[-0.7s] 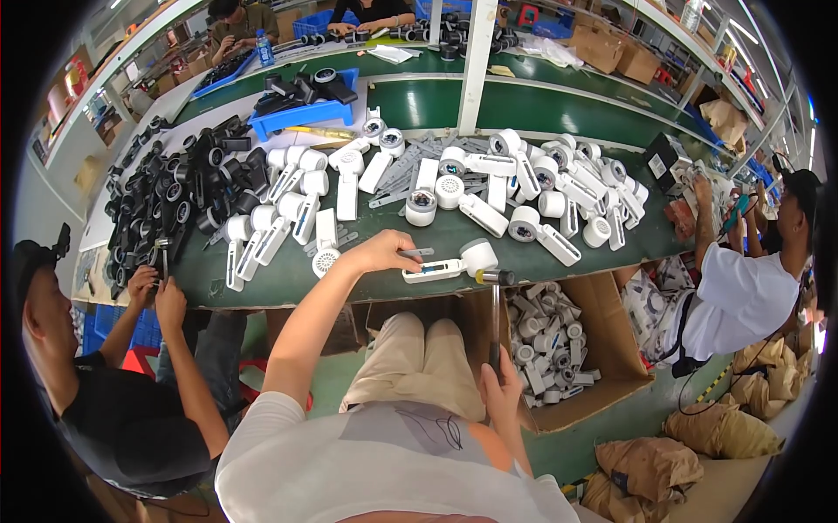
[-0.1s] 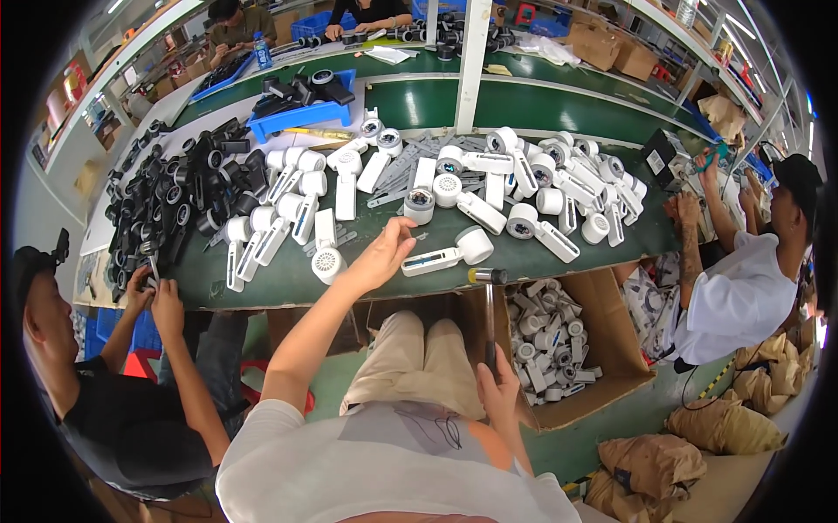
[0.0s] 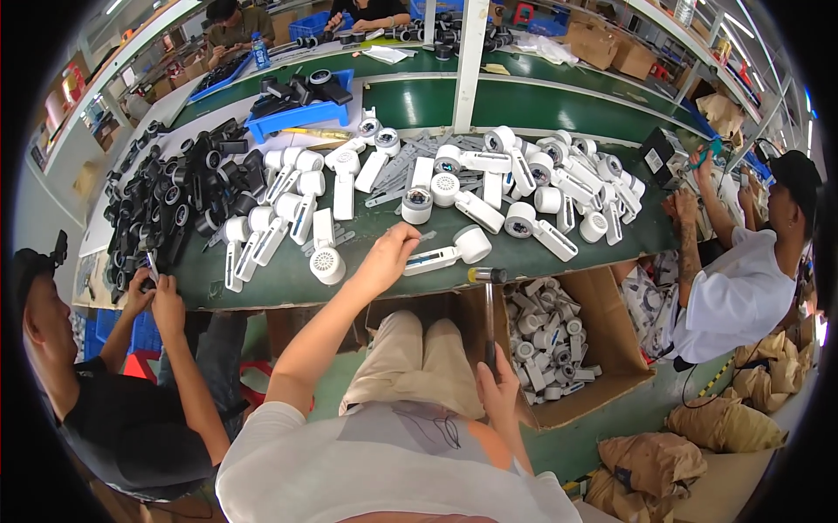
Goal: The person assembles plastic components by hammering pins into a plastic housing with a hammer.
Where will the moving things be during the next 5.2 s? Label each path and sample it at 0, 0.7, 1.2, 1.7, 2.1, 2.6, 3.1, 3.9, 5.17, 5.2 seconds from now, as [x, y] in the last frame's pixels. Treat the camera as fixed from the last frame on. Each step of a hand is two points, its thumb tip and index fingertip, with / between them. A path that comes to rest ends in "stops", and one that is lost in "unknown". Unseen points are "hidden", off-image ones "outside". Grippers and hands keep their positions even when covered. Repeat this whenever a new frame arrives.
hammer with yellow and black head: [489, 311] [491, 312] [484, 272] [478, 276] [465, 284] [443, 288] [429, 300] [486, 284] [560, 331] [561, 330]
white handheld fan housing: [450, 255] [452, 254] [453, 253] [451, 256] [450, 257] [451, 256] [450, 259] [454, 256] [495, 235] [495, 235]
grey plastic cover strip: [426, 237] [442, 257] [442, 256] [442, 260] [428, 265] [435, 264] [433, 265] [434, 262] hidden hidden
white handheld fan housing: [540, 233] [540, 233] [540, 233] [540, 233] [540, 233] [540, 233] [540, 233] [540, 233] [555, 257] [558, 260]
left hand: [415, 242]/[414, 235] [437, 257]/[437, 247] [436, 257]/[437, 247] [438, 258]/[437, 253] [427, 274]/[421, 260] [426, 273]/[420, 259] [428, 275]/[421, 261] [426, 275]/[422, 259] [535, 259]/[548, 239] [538, 263]/[550, 245]

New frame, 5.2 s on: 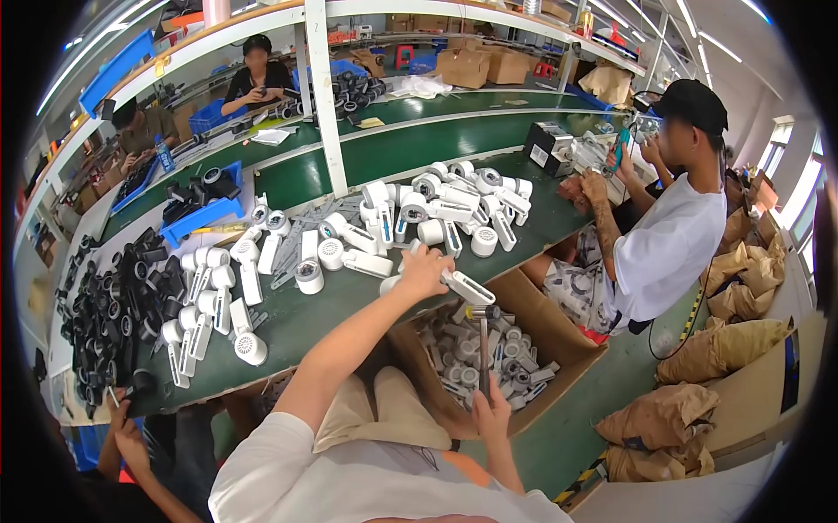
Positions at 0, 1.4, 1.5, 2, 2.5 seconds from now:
hammer with yellow and black head: [483, 345] [506, 189] [510, 197] [533, 226] [553, 215]
bunch of white fan housings: [488, 209] [488, 222] [491, 228] [509, 255] [515, 275]
left hand: [442, 292]/[447, 272] [477, 234]/[480, 211] [484, 239]/[487, 225] [505, 281]/[506, 269] [512, 307]/[513, 294]
right hand: [476, 392]/[485, 371] [513, 201]/[509, 193] [517, 210]/[513, 204] [537, 255]/[534, 247] [547, 248]/[551, 242]

